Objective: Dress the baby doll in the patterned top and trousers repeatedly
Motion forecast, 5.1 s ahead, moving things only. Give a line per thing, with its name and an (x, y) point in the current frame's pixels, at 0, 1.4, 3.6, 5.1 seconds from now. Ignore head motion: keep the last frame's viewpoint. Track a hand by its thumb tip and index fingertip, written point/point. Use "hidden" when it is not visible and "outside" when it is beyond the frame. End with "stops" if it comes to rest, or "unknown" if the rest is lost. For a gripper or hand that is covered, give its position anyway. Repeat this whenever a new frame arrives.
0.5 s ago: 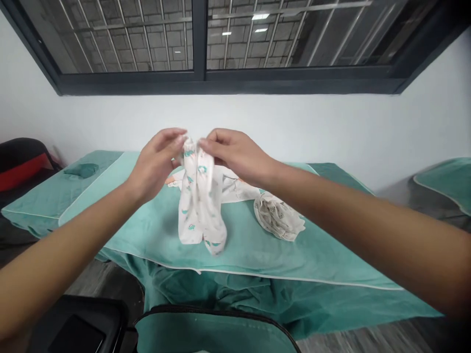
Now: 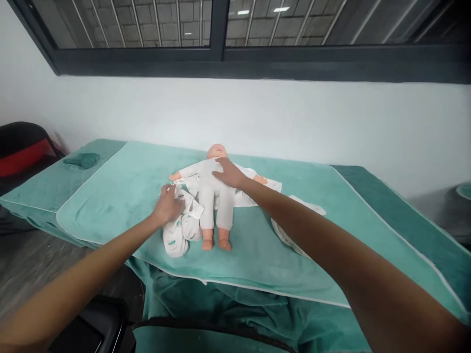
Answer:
baby doll: (216, 186) (173, 162) stops
white baby top: (244, 196) (220, 192) hidden hidden
cream patterned trousers: (283, 235) (283, 235) (283, 235) (274, 210)
left hand: (185, 199)/(183, 187) (172, 198)/(184, 189) (142, 288)/(139, 272) (239, 227)/(241, 219)
right hand: (211, 172)/(213, 160) (215, 166)/(220, 167) (258, 250)/(248, 243) (273, 198)/(266, 196)

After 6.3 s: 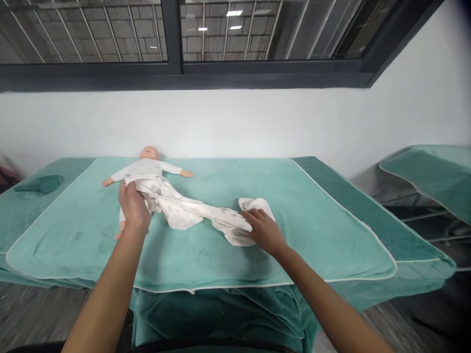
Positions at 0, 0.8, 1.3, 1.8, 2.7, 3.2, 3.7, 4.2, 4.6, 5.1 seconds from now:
cream patterned button-up top: (249, 224) (286, 229) (284, 206) (200, 223) (144, 193) (169, 205) (193, 203) (187, 194) (208, 202) (205, 216)
cream patterned trousers: (173, 203) (185, 205) (212, 216) (239, 240) (225, 225) (293, 204) (283, 224) stops
left hand: (134, 180)/(133, 178) (170, 181)/(178, 174) (213, 225)/(217, 210) (176, 212)/(180, 207) (125, 183)/(123, 180) (166, 193)/(166, 183) (187, 169)/(192, 161) (159, 178)/(166, 176) (166, 178)/(165, 178) (192, 204)/(195, 202)
right hand: (250, 225)/(240, 214) (258, 218)/(254, 196) (281, 205)/(277, 197) (230, 234)/(228, 204) (224, 229)/(224, 204) (291, 201)/(297, 195) (218, 203)/(219, 185) (236, 177)/(225, 170) (248, 173)/(242, 172) (211, 200)/(210, 197)

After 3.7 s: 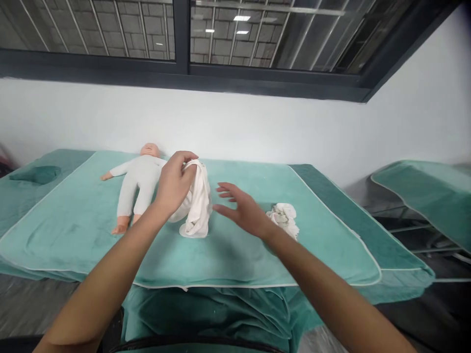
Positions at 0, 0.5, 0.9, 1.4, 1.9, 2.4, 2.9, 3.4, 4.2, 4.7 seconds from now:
cream patterned button-up top: (195, 201) (189, 192) (208, 201) (204, 216) (203, 205) (202, 205) (204, 205) (202, 205) (205, 204) (207, 204)
left hand: (190, 167)/(196, 160) (162, 174)/(169, 173) (168, 175)/(167, 175) (191, 203)/(194, 200) (193, 189)/(188, 181) (192, 190)/(189, 185) (198, 196)/(199, 190) (195, 198)/(194, 187) (185, 200)/(181, 187) (186, 200)/(180, 187)
right hand: (218, 203)/(220, 185) (236, 179)/(226, 171) (248, 175)/(242, 174) (210, 199)/(208, 197) (212, 190)/(215, 181) (211, 191)/(214, 183) (211, 192)/(211, 188) (208, 196)/(207, 197) (220, 228)/(216, 224) (244, 226)/(240, 229)

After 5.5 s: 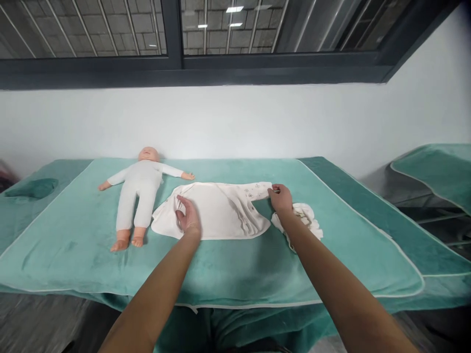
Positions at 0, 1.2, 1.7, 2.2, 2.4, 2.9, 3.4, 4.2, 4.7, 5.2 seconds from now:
baby doll: (142, 182) (142, 182) (143, 186) (142, 184) (144, 182) (213, 205) (223, 210) (227, 198) (226, 200) (225, 204)
cream patterned button-up top: (215, 210) (208, 216) (208, 216) (208, 216) (208, 216) (208, 216) (208, 216) (187, 219) (191, 219) (190, 217)
left hand: (191, 207)/(184, 192) (184, 210)/(187, 206) (136, 186)/(129, 187) (132, 182)/(138, 184) (133, 182)/(139, 182) (207, 203)/(202, 198) (203, 204)/(209, 209) (174, 196)/(172, 197) (191, 183)/(189, 185) unknown
right hand: (271, 189)/(272, 185) (199, 213)/(191, 209) (163, 173)/(168, 165) (142, 162)/(144, 160) (143, 158)/(148, 155) (208, 170)/(212, 164) (191, 186)/(190, 180) (182, 191)/(187, 190) (183, 193)/(188, 191) (241, 179)/(237, 182)

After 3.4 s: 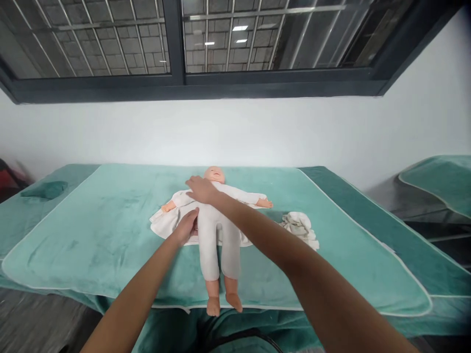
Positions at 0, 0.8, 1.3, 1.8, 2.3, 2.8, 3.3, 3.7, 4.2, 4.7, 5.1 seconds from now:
baby doll: (216, 215) (222, 204) (220, 205) (219, 209) (217, 206) (212, 207) (212, 207) (203, 201) (197, 197) (193, 201) (200, 212)
cream patterned button-up top: (173, 222) (185, 222) (189, 221) (190, 219) (191, 216) (204, 210) (204, 216) (198, 198) (228, 222) (231, 210) (208, 205)
left hand: (199, 209)/(204, 214) (172, 200)/(170, 201) (187, 188)/(186, 190) unknown
right hand: (188, 191)/(188, 186) (180, 196)/(185, 195) (181, 198)/(186, 196) (236, 185)/(233, 189) (228, 193)/(228, 194) (218, 198)/(216, 194) (243, 186)/(241, 187) (248, 187)/(249, 187) (233, 199)/(238, 201) (247, 186)/(238, 184) (233, 203)/(224, 193)

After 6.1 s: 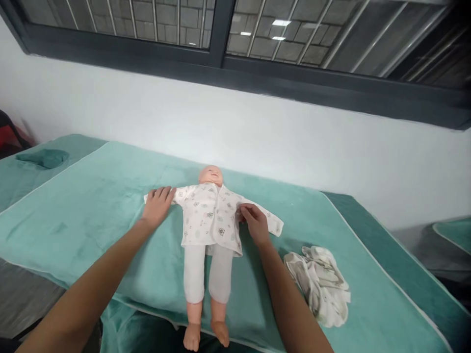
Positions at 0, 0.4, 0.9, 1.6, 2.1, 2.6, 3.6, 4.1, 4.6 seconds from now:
baby doll: (210, 219) (210, 219) (210, 219) (204, 207) (211, 194) stops
cream patterned button-up top: (210, 215) (204, 212) (201, 210) (204, 203) (211, 190) (210, 192) (211, 192) (209, 190) (210, 194)
cream patterned trousers: (320, 282) (320, 282) (320, 282) (320, 282) (320, 282) (320, 282) (320, 282) (314, 264) (272, 254)
left hand: (167, 201)/(176, 190) (162, 199)/(170, 185) (162, 200)/(169, 189) (189, 208)/(186, 195) (191, 197)/(191, 196) (182, 202)/(181, 201) (152, 189)/(154, 182) (152, 190)/(155, 183) (152, 195)/(154, 190)
right hand: (242, 206)/(240, 207) (214, 189)/(213, 187) (232, 206)/(229, 209) (227, 208)/(224, 208) (230, 207)/(232, 200) (239, 213)/(240, 211) (239, 231)/(236, 223) (297, 280)/(312, 270) (290, 261)/(276, 247)

